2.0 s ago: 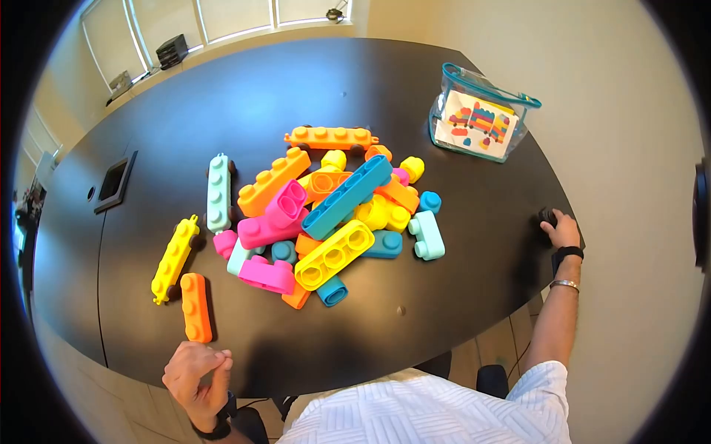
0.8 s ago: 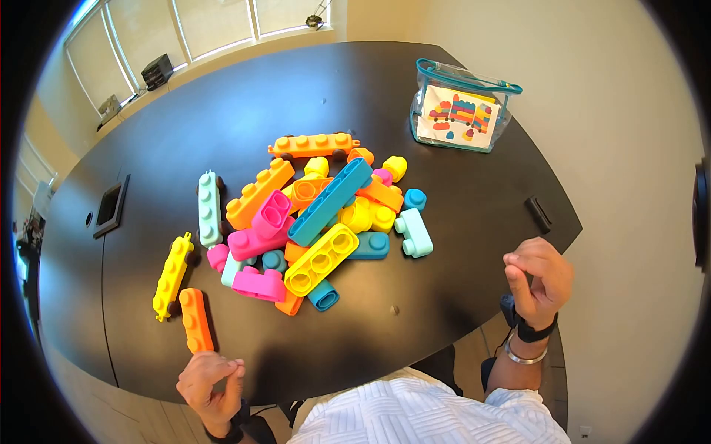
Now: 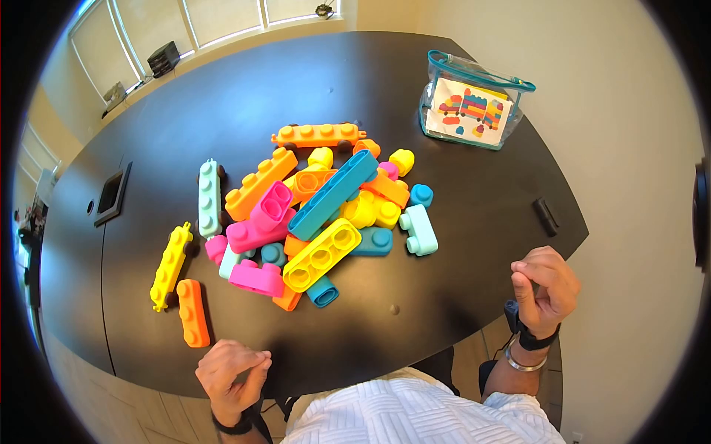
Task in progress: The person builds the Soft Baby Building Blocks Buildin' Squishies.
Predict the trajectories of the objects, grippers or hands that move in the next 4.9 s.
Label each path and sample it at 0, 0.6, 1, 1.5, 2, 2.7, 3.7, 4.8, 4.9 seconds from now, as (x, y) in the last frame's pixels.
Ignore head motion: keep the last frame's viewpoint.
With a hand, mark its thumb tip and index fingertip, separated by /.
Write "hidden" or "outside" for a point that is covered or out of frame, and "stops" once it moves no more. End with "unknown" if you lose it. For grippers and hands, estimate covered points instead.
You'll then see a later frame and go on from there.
orange wheeled base block: (319, 135) (319, 135) (319, 135) (319, 135) (319, 135) (343, 63) (334, 340) stops
left hand: (268, 353)/(259, 353) (269, 350)/(260, 347) (265, 354)/(249, 336) (209, 265)/(199, 245) (299, 126)/(300, 107) (310, 97)/(310, 63) (308, 362)/(305, 326) (235, 343)/(226, 340) (235, 342)/(226, 340)
right hand: (507, 269)/(519, 265) (479, 257)/(490, 254) (432, 180)/(437, 163) (439, 277)/(442, 253) (490, 293)/(502, 283) (492, 297)/(501, 292) (405, 329)/(403, 306) (404, 292)/(404, 271) (387, 291)/(384, 270)

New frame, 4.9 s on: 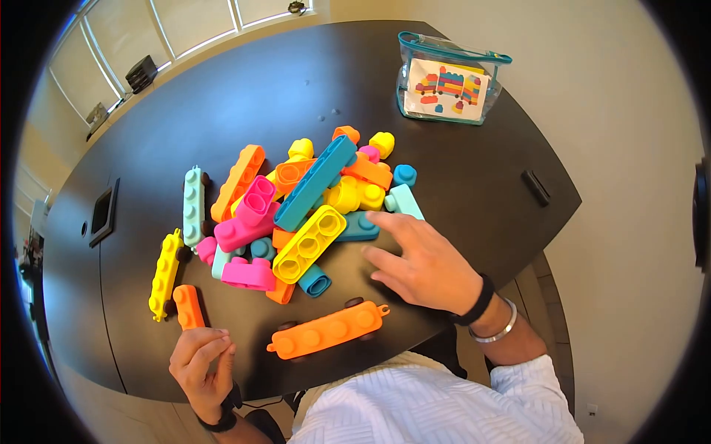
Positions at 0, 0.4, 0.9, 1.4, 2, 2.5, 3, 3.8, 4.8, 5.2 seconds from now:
orange wheeled base block: (328, 330) (328, 330) (328, 330) (327, 331) (367, 312) (323, 320) (324, 322) (349, 320) (332, 318) (332, 316)
blue three-stud block: (358, 226) (358, 226) (360, 241) (379, 246) (305, 337) (306, 341) (308, 341) stops
yellow single-stud block: (372, 196) (372, 196) (372, 196) (372, 196) (372, 196) (372, 196) (372, 196) (364, 225) (360, 320) (360, 317)
left hand: (232, 341)/(223, 339) (232, 341)/(225, 339) (246, 344)/(236, 339) (256, 347)/(244, 338) (291, 363)/(279, 328) (306, 366)/(283, 338) (305, 359)/(283, 339) (303, 361)/(278, 338) (305, 357)/(281, 337) (304, 358)/(285, 336)
right hand: (377, 273)/(370, 252) (356, 264)/(339, 239) (370, 252)/(352, 216) (408, 268)/(402, 241) (348, 349)/(328, 329) (346, 348)/(326, 333) (343, 314)/(311, 300) (372, 237)/(361, 227) (370, 340)/(349, 314) (369, 321)/(356, 292)

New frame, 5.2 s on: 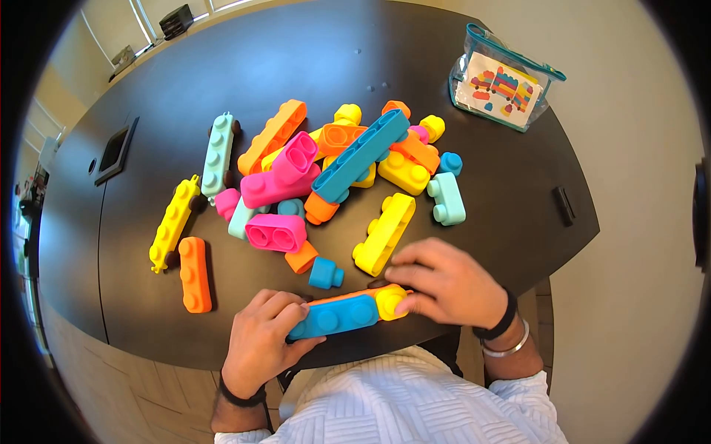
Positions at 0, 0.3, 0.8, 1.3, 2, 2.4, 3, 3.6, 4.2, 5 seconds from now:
blue three-stud block: (331, 317) (331, 318) (330, 319) (333, 316) (335, 316) (333, 317) (337, 317) (378, 328) (347, 321) (348, 300)
orange two-stud block: (417, 152) (417, 152) (422, 162) (404, 273) (390, 308) (385, 307) (384, 305) (416, 311) (394, 307) (383, 305)
orange two-stud block: (341, 139) (341, 139) (341, 139) (341, 139) (341, 139) (341, 139) (341, 139) (344, 133) (261, 283) (323, 321)
left hand: (317, 336)/(303, 311) (316, 338)/(303, 311) (317, 338)/(303, 311) (317, 338)/(306, 308) (324, 336)/(314, 308) (326, 336)/(311, 307) (306, 230)/(307, 197) (327, 142)/(340, 111) (249, 336)/(193, 218) (351, 338)/(336, 296)
right hand: (398, 307)/(392, 275) (429, 174)/(429, 138) (427, 174)/(428, 149) (434, 285)/(412, 260) (415, 323)/(385, 313) (388, 329)/(380, 305) (390, 327)/(378, 300) (422, 344)/(432, 318) (407, 331)/(405, 305) (400, 324)/(393, 301)

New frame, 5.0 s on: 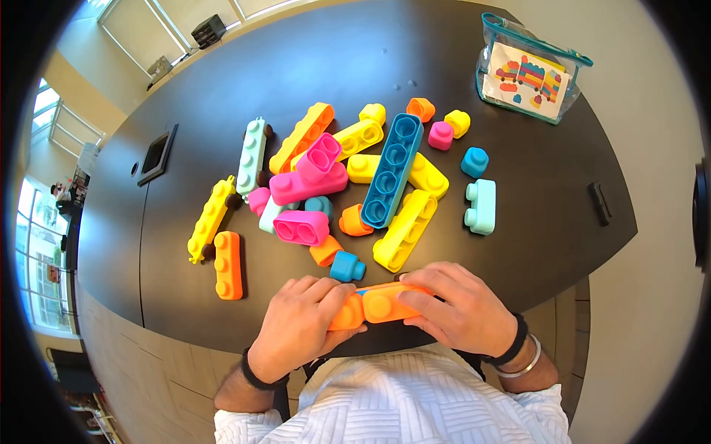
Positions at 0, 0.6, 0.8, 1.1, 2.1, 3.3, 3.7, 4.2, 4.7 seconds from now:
yellow single-stud block: (457, 123) (457, 123) (457, 123) (457, 123) (479, 130) (368, 313) (370, 307) stops
blue single-stud block: (474, 162) (474, 162) (474, 162) (474, 162) (474, 162) (474, 162) (473, 163) (471, 163) (442, 241)
left hand: (364, 331)/(352, 288) (354, 321)/(344, 288) (354, 323)/(346, 289) (355, 325)/(349, 286) (350, 325)/(345, 287) (355, 330)/(342, 295) (350, 333)/(334, 298) stops
right hand: (411, 320)/(403, 296) (408, 321)/(396, 295) (403, 327)/(397, 293) (438, 251)/(444, 219) (481, 146)/(476, 125) (375, 323)/(346, 282) (465, 183)/(458, 161) (482, 170)/(478, 148) (451, 262)/(462, 224)

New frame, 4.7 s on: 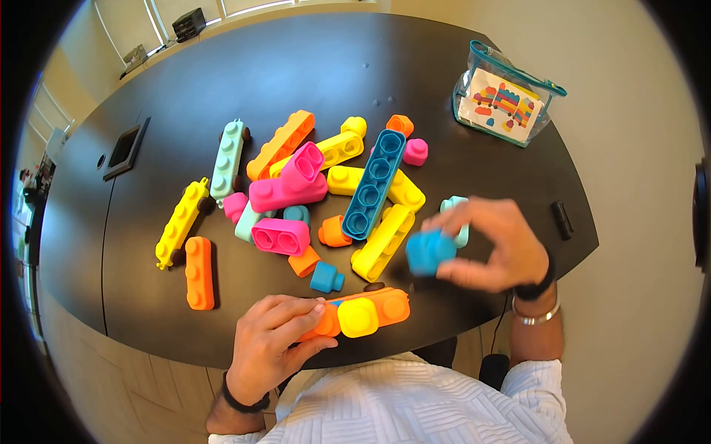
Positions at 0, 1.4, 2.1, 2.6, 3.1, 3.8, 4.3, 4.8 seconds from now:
yellow single-stud block: (358, 316) (358, 318) (360, 318) (360, 318) (360, 320) (361, 323) (358, 322) (373, 322)
blue single-stud block: (430, 252) (395, 309) (394, 308) (396, 309) (405, 300) hidden hidden (402, 302)
yellow two-stud block: (405, 191) (412, 189) (427, 203) (441, 185) (297, 350) (311, 331) stops
left hand: (332, 341)/(322, 306) (333, 345)/(321, 307) (322, 349)/(302, 308) (308, 341)/(285, 308) (327, 370)/(298, 346) (330, 345)/(328, 305) (328, 344)/(324, 295) (269, 262)/(272, 202)
right hand: (439, 271)/(450, 236) (429, 212)/(419, 205) (432, 226)/(430, 212) (453, 215)/(448, 191) (348, 376)/(324, 362) (366, 342)/(348, 298) (364, 343)/(344, 298) (378, 339)/(356, 295)

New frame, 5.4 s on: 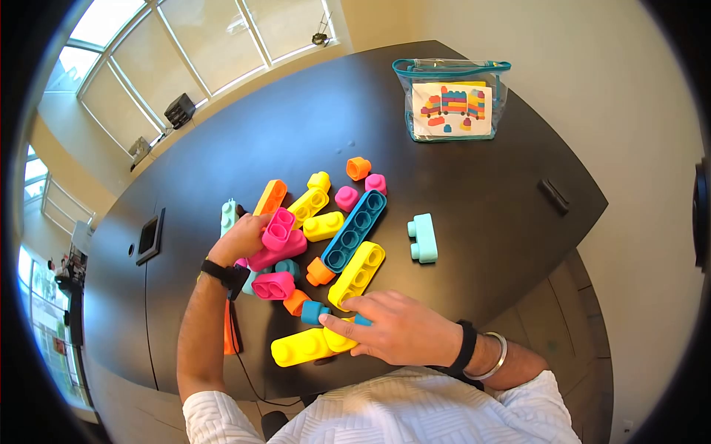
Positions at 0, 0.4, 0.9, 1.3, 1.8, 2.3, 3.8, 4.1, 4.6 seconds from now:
long yellow four-stud block: (302, 208) (259, 205) (318, 334) (326, 337) (322, 339) (322, 340) (302, 345) stops
pink single-stud block: (375, 183) (375, 183) (375, 183) (375, 183) (375, 183) (375, 183) (374, 182) (386, 177) (329, 329)
left hand: (272, 238)/(279, 224) (232, 207)/(236, 195) (297, 363)/(290, 353) (308, 373)/(292, 343) (299, 358)/(296, 350) (308, 366)/(297, 348) (223, 369)/(212, 369) (232, 369)/(218, 369) (270, 372)/(250, 349)
right hand: (354, 352)/(320, 316) (356, 353)/(323, 314) (359, 356)/(334, 303) (367, 356)/(338, 325) (366, 353)/(334, 329) (369, 349)/(338, 329) (405, 191)/(373, 182) (398, 182)/(385, 172) (357, 335)/(326, 329)

